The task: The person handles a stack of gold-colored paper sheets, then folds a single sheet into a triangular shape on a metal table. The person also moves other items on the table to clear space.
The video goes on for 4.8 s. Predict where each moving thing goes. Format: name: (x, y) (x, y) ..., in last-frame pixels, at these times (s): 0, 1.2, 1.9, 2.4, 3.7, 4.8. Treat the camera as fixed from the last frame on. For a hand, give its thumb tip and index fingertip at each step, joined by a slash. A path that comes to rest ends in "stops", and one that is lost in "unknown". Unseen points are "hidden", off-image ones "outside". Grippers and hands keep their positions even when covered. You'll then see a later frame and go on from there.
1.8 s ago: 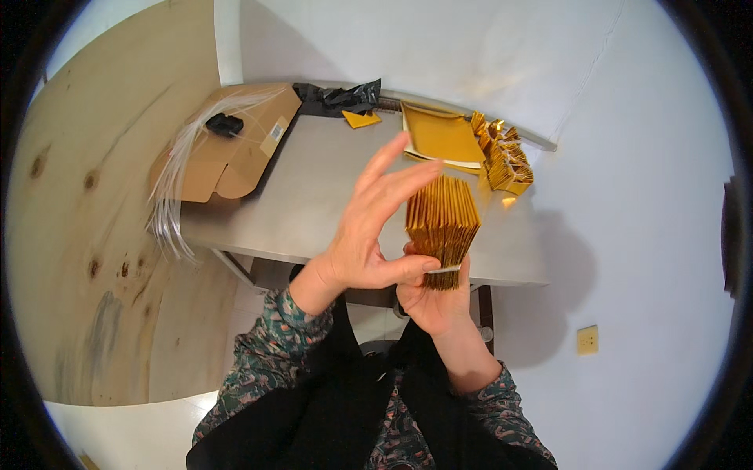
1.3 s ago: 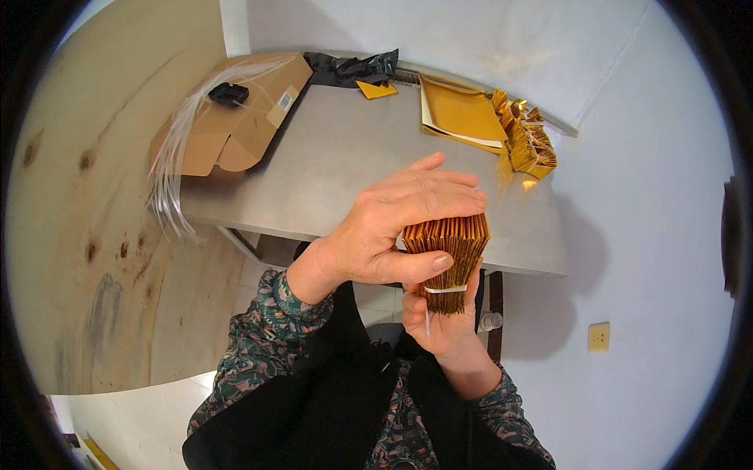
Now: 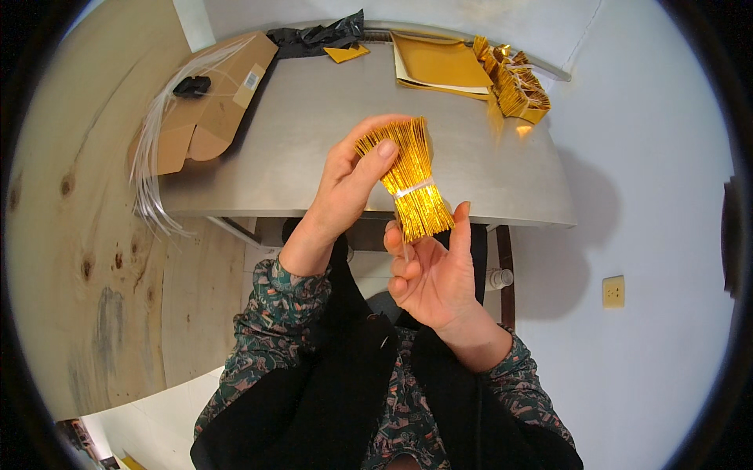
tied bundle of folded gold paper: (408, 179) (424, 218) (451, 222) (459, 240) (424, 256) (422, 260)
left hand: (393, 145)/(406, 119) (430, 310)/(381, 136) (461, 284)/(429, 157) (431, 262)/(441, 180) (448, 297)/(454, 247) (445, 284)/(457, 263)
right hand: (464, 206)/(396, 212) (439, 289)/(490, 164) (477, 253)/(496, 173) (494, 283)/(512, 196) (436, 275)/(447, 233) (459, 258)/(464, 248)

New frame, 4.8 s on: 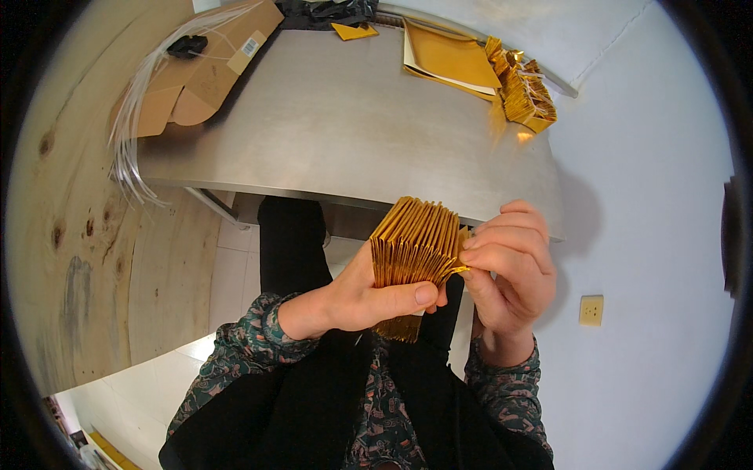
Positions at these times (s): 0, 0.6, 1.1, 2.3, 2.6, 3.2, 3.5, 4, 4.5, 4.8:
tied bundle of folded gold paper: (413, 261) (415, 269) (416, 267) (419, 268) (419, 267) (419, 263) (419, 263) (426, 275) (380, 349) (383, 357)
left hand: (437, 291)/(449, 268) (434, 299)/(455, 275) (439, 299)/(451, 275) (445, 295)/(448, 283) (445, 292)/(448, 280) (446, 291)/(445, 280) (448, 293)/(447, 282) (453, 315)/(461, 278) (402, 381)/(412, 351) (396, 384)/(405, 361)
right hand: (453, 264)/(462, 255) (439, 273)/(459, 256) (440, 281)/(455, 260) (466, 268)/(458, 246) (447, 279)/(444, 244) (446, 283)/(449, 246) (447, 275)/(446, 244) (448, 303)/(430, 244) (387, 361)/(373, 319) (387, 365)/(376, 333)

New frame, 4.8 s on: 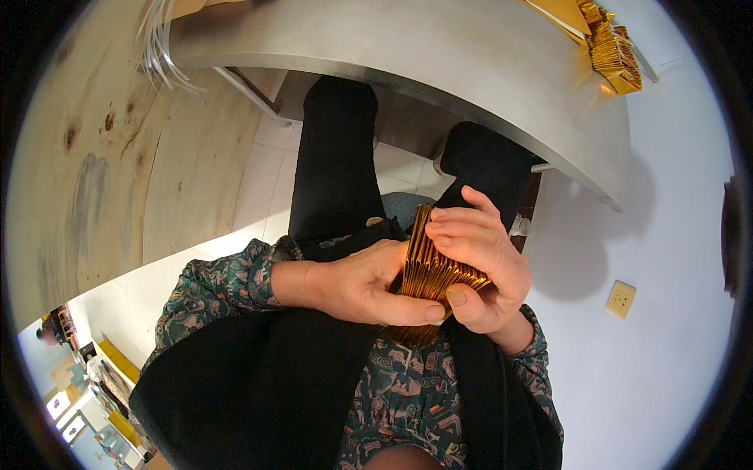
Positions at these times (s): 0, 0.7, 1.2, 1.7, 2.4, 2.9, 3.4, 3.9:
right hand: (437, 289)/(433, 245) (434, 288)/(430, 257) (435, 283)/(430, 262) (427, 289)/(434, 261) (430, 284)/(433, 269) (426, 287)/(436, 252) (432, 284)/(436, 260) (430, 288)/(434, 267)

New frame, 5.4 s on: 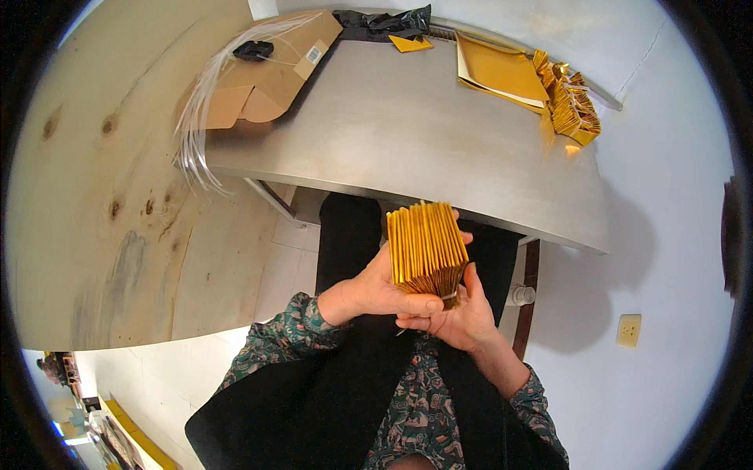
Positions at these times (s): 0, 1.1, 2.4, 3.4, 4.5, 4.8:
tied bundle of folded gold paper: (427, 251) (481, 246) (444, 317) (449, 325) (453, 325) (453, 320)
left hand: (437, 311)/(452, 214) (445, 283)/(446, 208) (413, 285)/(467, 265) (434, 289)/(468, 265) (449, 315)/(470, 299) (441, 324)/(465, 294)
right hand: (464, 262)/(414, 265) (494, 272)/(506, 224) (441, 329)/(439, 269) (434, 337)/(435, 292) (437, 325)/(443, 288) (445, 334)/(459, 289)

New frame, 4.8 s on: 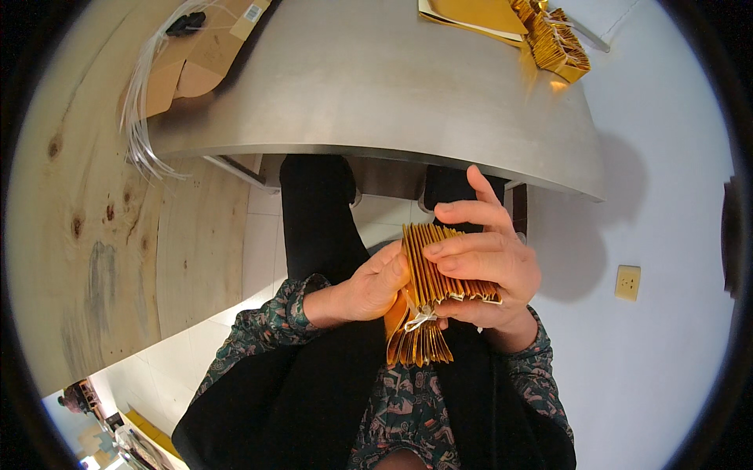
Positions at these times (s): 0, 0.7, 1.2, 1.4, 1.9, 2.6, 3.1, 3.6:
tied bundle of folded gold paper: (432, 293) (432, 296) (440, 279) (431, 255) (433, 221) (460, 217) (463, 213) (446, 207)
left hand: (419, 296)/(446, 256) (418, 302)/(451, 248) (410, 343)/(443, 213) (429, 300)/(442, 195) (429, 269)/(412, 158) (398, 258)/(434, 120) (371, 281)/(430, 115) (427, 228)/(441, 172)
right hand: (421, 314)/(431, 261) (420, 319)/(441, 275) (472, 365)/(488, 196) (432, 315)/(462, 196) (447, 305)/(491, 160) (481, 253)/(480, 145) (491, 241)/(475, 148) (518, 260)/(545, 135)

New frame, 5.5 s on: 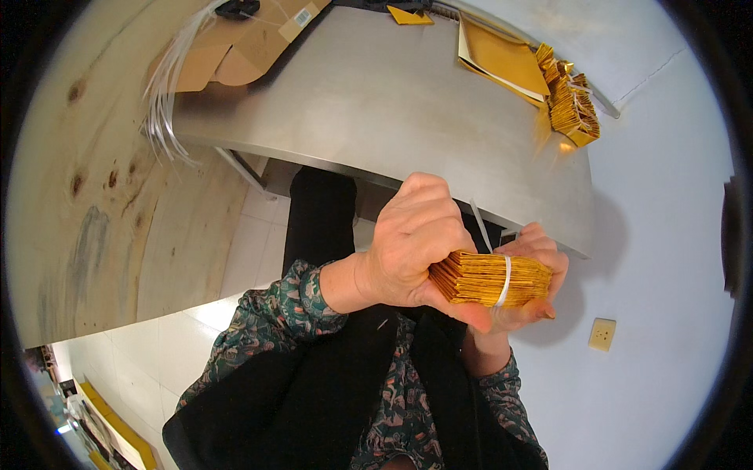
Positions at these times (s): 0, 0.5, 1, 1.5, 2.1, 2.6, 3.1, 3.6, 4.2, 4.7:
tied bundle of folded gold paper: (491, 280) (492, 266) (496, 266) (478, 257) (458, 259) (475, 237) (483, 252) (480, 264) (465, 249) (504, 233)
left hand: (468, 341)/(465, 250) (454, 357)/(482, 195) (480, 350)/(483, 166) (467, 343)/(462, 163) (394, 237)/(431, 174) (321, 311)/(429, 148) (336, 339)/(446, 156) (362, 360)/(447, 164) (448, 286)/(447, 184) (485, 261)/(489, 201)
right hand: (546, 330)/(525, 257) (551, 327)/(538, 254) (528, 350)/(553, 214) (510, 347)/(550, 200) (443, 344)/(511, 196) (511, 357)/(542, 175) (563, 335)/(546, 181) (555, 351)/(546, 186) (531, 329)/(521, 185) (478, 256)/(506, 201)

